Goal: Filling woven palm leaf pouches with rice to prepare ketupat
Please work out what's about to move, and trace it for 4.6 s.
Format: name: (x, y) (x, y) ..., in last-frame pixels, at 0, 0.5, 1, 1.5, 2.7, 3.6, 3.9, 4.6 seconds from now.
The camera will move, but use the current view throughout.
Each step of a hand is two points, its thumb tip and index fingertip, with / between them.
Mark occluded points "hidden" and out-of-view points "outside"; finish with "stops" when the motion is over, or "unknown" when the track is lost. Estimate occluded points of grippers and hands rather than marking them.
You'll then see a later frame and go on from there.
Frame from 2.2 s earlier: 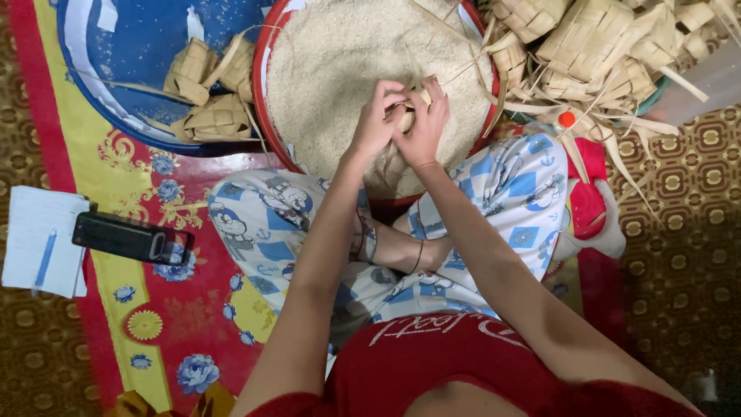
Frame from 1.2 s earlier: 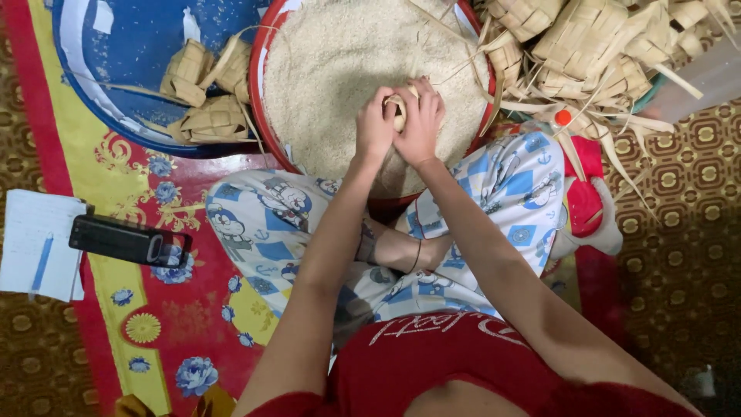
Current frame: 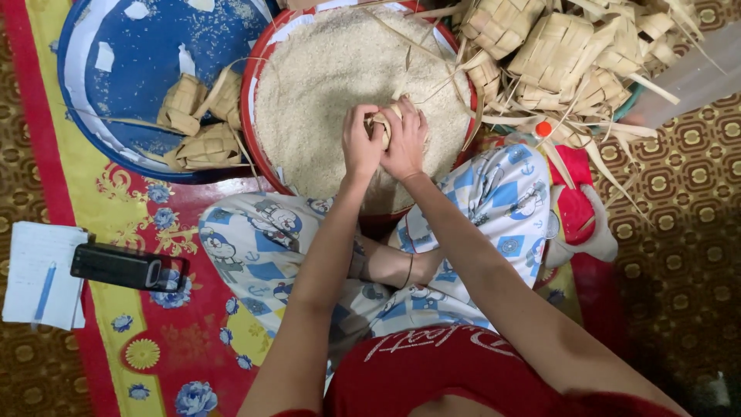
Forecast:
left hand: (379, 121)/(378, 109) (376, 123)/(376, 109) (377, 120)/(379, 116) (346, 111)/(347, 102) (330, 112)/(355, 100) (339, 103)/(359, 97) (344, 120)/(354, 108) (340, 101)/(357, 88)

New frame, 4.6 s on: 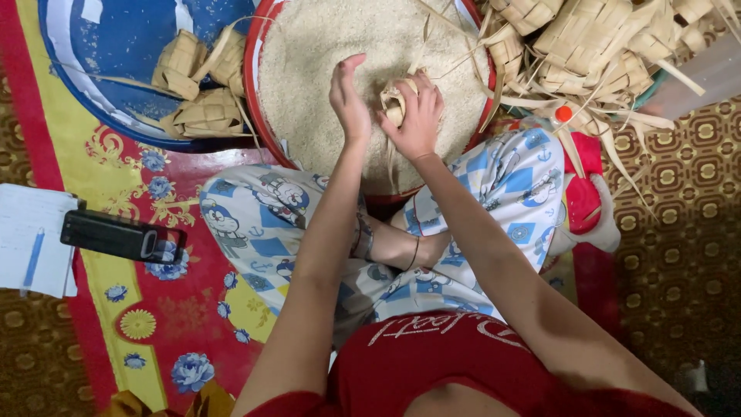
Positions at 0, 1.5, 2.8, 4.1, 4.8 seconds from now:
left hand: (345, 70)/(364, 57) (340, 92)/(350, 81) (342, 71)/(359, 67) (341, 73)/(367, 70) (341, 79)/(362, 69)

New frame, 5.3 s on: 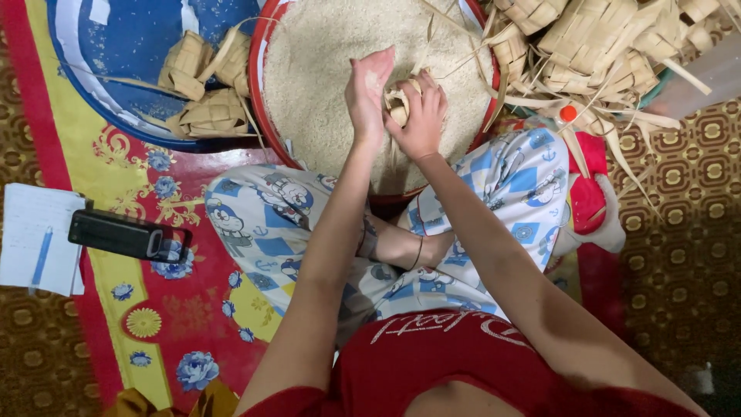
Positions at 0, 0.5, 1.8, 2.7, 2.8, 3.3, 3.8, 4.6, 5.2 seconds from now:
left hand: (352, 63)/(386, 52) (358, 81)/(368, 73) (349, 84)/(358, 74) (343, 72)/(361, 59) (344, 73)/(355, 66) (344, 59)/(376, 50) (353, 65)/(363, 65) (385, 65)/(415, 71) (346, 73)/(353, 67)

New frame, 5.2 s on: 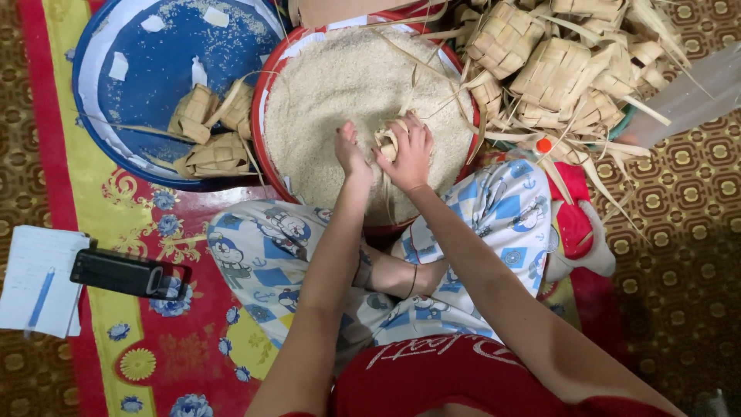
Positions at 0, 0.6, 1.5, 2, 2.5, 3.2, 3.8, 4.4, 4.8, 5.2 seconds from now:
left hand: (341, 126)/(347, 122) (351, 115)/(369, 114) (357, 111)/(376, 111) (332, 128)/(345, 124) (371, 109)/(397, 114) (322, 117)/(341, 123) (367, 109)/(384, 110) (334, 111)/(349, 109) (379, 113)/(394, 115) (345, 122)/(347, 123)

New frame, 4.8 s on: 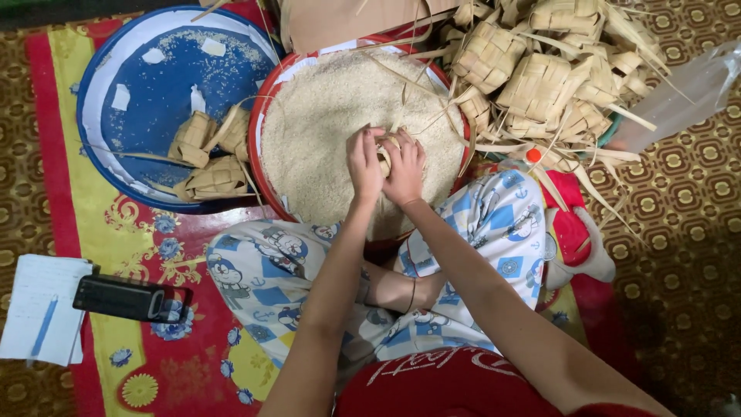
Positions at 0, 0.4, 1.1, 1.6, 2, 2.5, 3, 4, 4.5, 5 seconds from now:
left hand: (369, 133)/(384, 133) (340, 144)/(342, 144) (363, 135)/(376, 135) (338, 150)/(345, 143) (355, 132)/(376, 134) (338, 152)/(347, 144) (363, 133)/(384, 133) (339, 142)/(362, 144) (344, 149)/(354, 144) (339, 142)/(354, 141)

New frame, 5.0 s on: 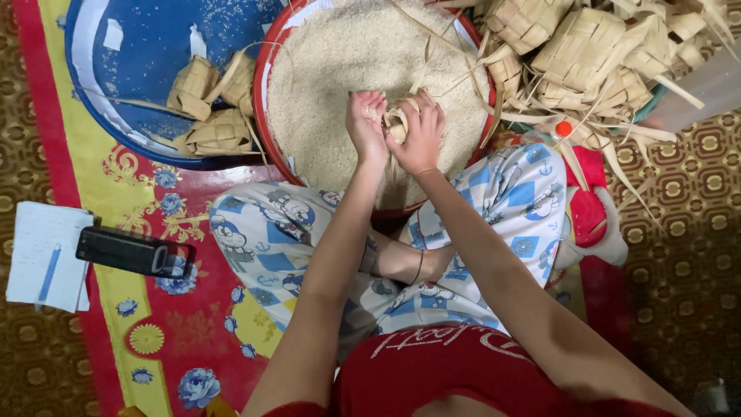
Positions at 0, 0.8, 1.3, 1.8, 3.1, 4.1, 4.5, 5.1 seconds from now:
woven palm leaf pouch: (402, 120) (399, 118) (409, 115) (414, 108) (430, 130) (401, 120) (400, 125) (403, 126)
left hand: (352, 92)/(368, 91) (351, 106)/(359, 97) (383, 96)/(403, 94) (394, 101)/(405, 85) (367, 100)/(362, 88) (376, 106)/(388, 103) (376, 105)/(384, 103) (355, 115)/(359, 110)
right hand: (379, 128)/(396, 100) (375, 125)/(395, 98) (390, 112)/(406, 90) (398, 100)/(412, 84) (367, 111)/(373, 79) (374, 125)/(394, 99) (376, 126)/(395, 101) (376, 130)/(397, 105)

